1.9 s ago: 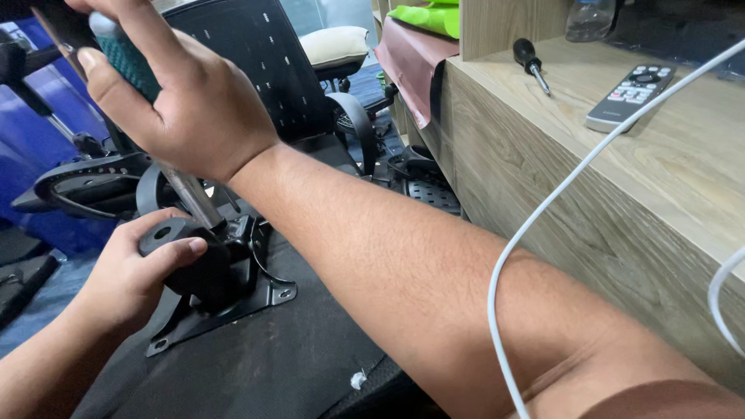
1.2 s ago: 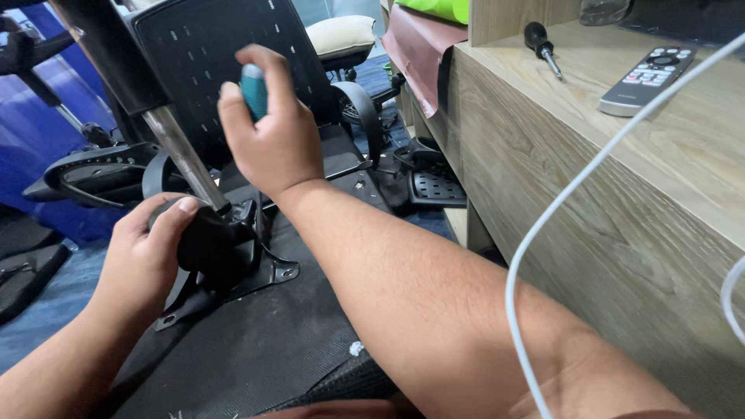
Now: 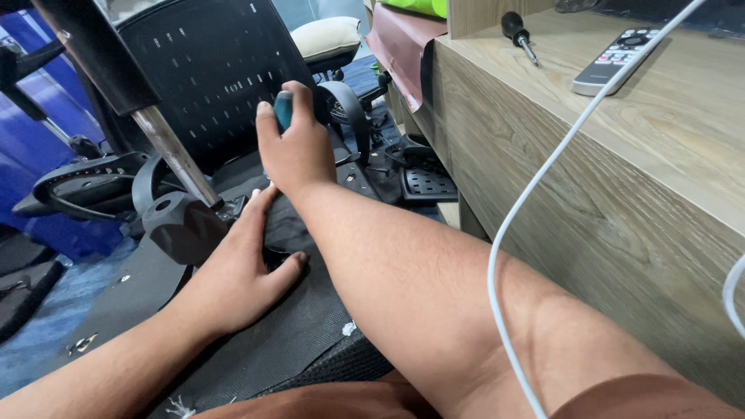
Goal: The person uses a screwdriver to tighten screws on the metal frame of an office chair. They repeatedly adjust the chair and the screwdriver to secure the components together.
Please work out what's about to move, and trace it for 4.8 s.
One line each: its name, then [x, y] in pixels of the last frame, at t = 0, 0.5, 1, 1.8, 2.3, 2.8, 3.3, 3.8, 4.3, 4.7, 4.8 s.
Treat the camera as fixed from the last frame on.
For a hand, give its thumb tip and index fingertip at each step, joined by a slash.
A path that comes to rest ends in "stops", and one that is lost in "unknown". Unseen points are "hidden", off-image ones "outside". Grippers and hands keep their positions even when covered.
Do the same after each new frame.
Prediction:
teal-handled screwdriver: [282, 130] [269, 131] [270, 132] [261, 142] [272, 163] [270, 169] [273, 171] [272, 167] stops
left hand: [299, 263]/[272, 182] [306, 247]/[289, 210] [296, 246]/[288, 218] [290, 246]/[286, 230] [286, 248]/[284, 232] [287, 248]/[285, 235] [283, 245]/[284, 226] [286, 248]/[285, 228] stops
right hand: [263, 105]/[286, 86] [257, 123]/[283, 77] [256, 125]/[287, 80] [248, 148]/[277, 94] [270, 125]/[278, 98] [277, 126]/[278, 95] [273, 125]/[287, 105] [258, 132]/[283, 105] [260, 140]/[284, 101] [255, 138]/[277, 96] [265, 133]/[276, 90]

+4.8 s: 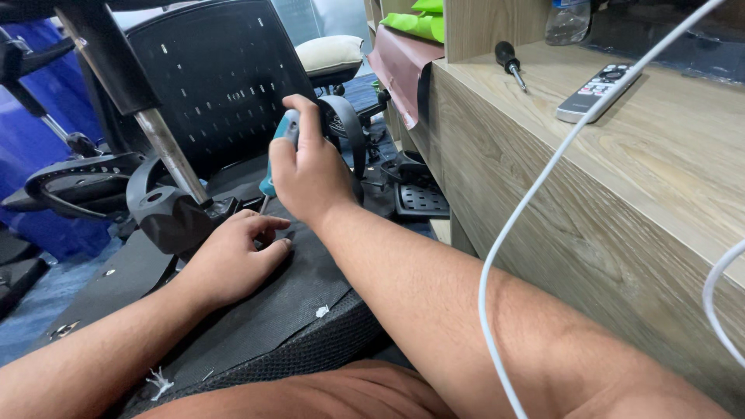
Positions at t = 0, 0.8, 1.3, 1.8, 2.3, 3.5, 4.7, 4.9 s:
teal-handled screwdriver: [276, 166] [285, 171] stops
right hand: [278, 136]/[290, 99] [293, 130]/[305, 109] [289, 127]/[310, 113] [289, 130]/[308, 122] [285, 142]/[315, 124] [280, 143]/[305, 116] [280, 138]/[302, 115] [291, 130]/[303, 110]

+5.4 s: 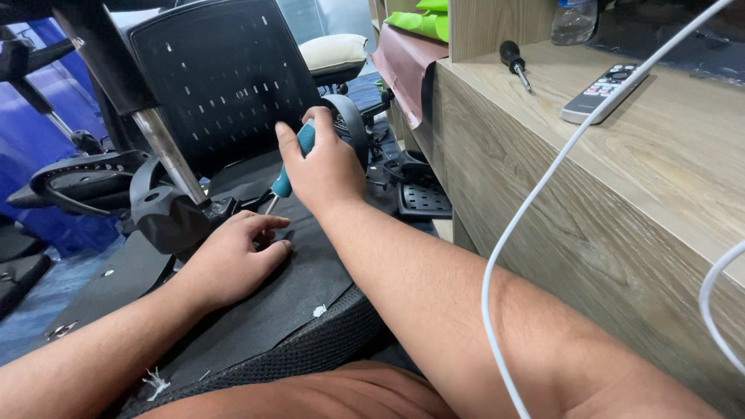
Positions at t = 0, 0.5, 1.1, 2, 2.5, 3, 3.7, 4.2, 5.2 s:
right hand: [288, 134]/[306, 122] [294, 136]/[309, 111] [280, 136]/[296, 111] [293, 137]/[321, 126] [294, 136]/[307, 109] [306, 130]/[309, 114] [297, 129]/[309, 111] [290, 127]/[305, 112] [280, 139]/[296, 105]

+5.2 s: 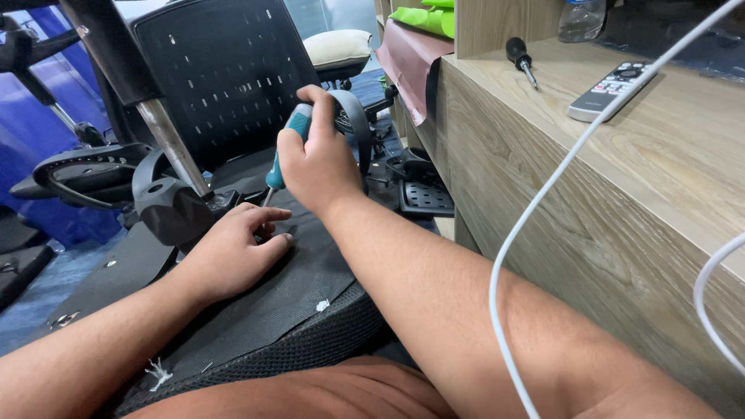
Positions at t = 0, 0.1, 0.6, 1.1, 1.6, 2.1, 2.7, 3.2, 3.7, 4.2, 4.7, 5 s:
teal-handled screwdriver: [281, 163] [282, 163] [287, 167] [282, 163] [284, 166] [283, 168] [290, 170] stops
right hand: [287, 131]/[304, 98] [278, 125]/[301, 95] [282, 133]/[311, 100] [291, 129]/[307, 96] [291, 136]/[307, 94] [284, 129]/[305, 101] [291, 136]/[319, 111] [303, 129]/[322, 108] [303, 134]/[329, 121] [300, 131]/[318, 128] [306, 131]/[325, 124] [305, 126]/[322, 123]

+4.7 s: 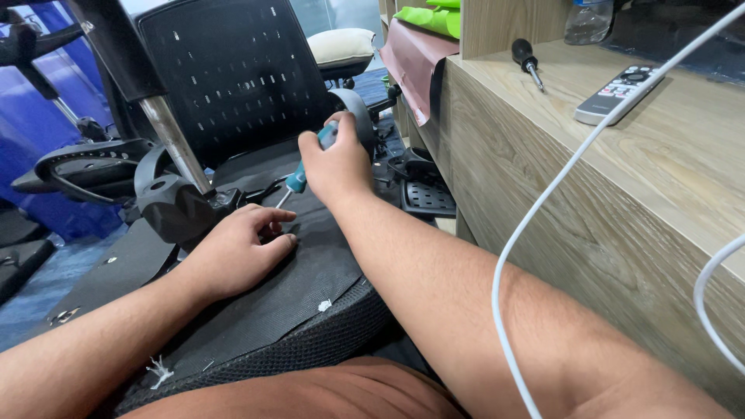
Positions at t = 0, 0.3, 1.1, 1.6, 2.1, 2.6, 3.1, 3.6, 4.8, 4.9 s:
teal-handled screwdriver: [303, 170] [299, 168] [299, 169] [295, 167] [295, 167] [289, 164] [291, 165] [289, 164] [291, 166] [294, 168]
right hand: [309, 127]/[328, 121] [308, 123]/[325, 120] [307, 122]/[326, 126] [298, 127]/[318, 119] [307, 123]/[316, 110] [298, 125]/[314, 104] [295, 125]/[315, 108] [287, 121]/[306, 104] [301, 120]/[311, 104] [297, 126]/[318, 115]

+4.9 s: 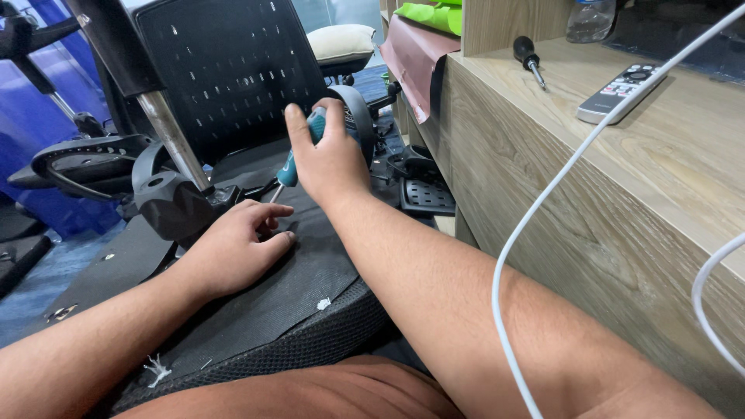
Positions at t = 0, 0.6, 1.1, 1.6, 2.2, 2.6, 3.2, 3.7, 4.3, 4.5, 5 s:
right hand: [296, 122]/[317, 111] [301, 122]/[317, 105] [303, 123]/[310, 100] [304, 124]/[312, 96] [305, 127]/[324, 122] [303, 120]/[324, 112] [305, 122]/[313, 101] [293, 125]/[313, 100] [299, 129]/[326, 111] [303, 127]/[322, 107] [306, 116]/[317, 112]

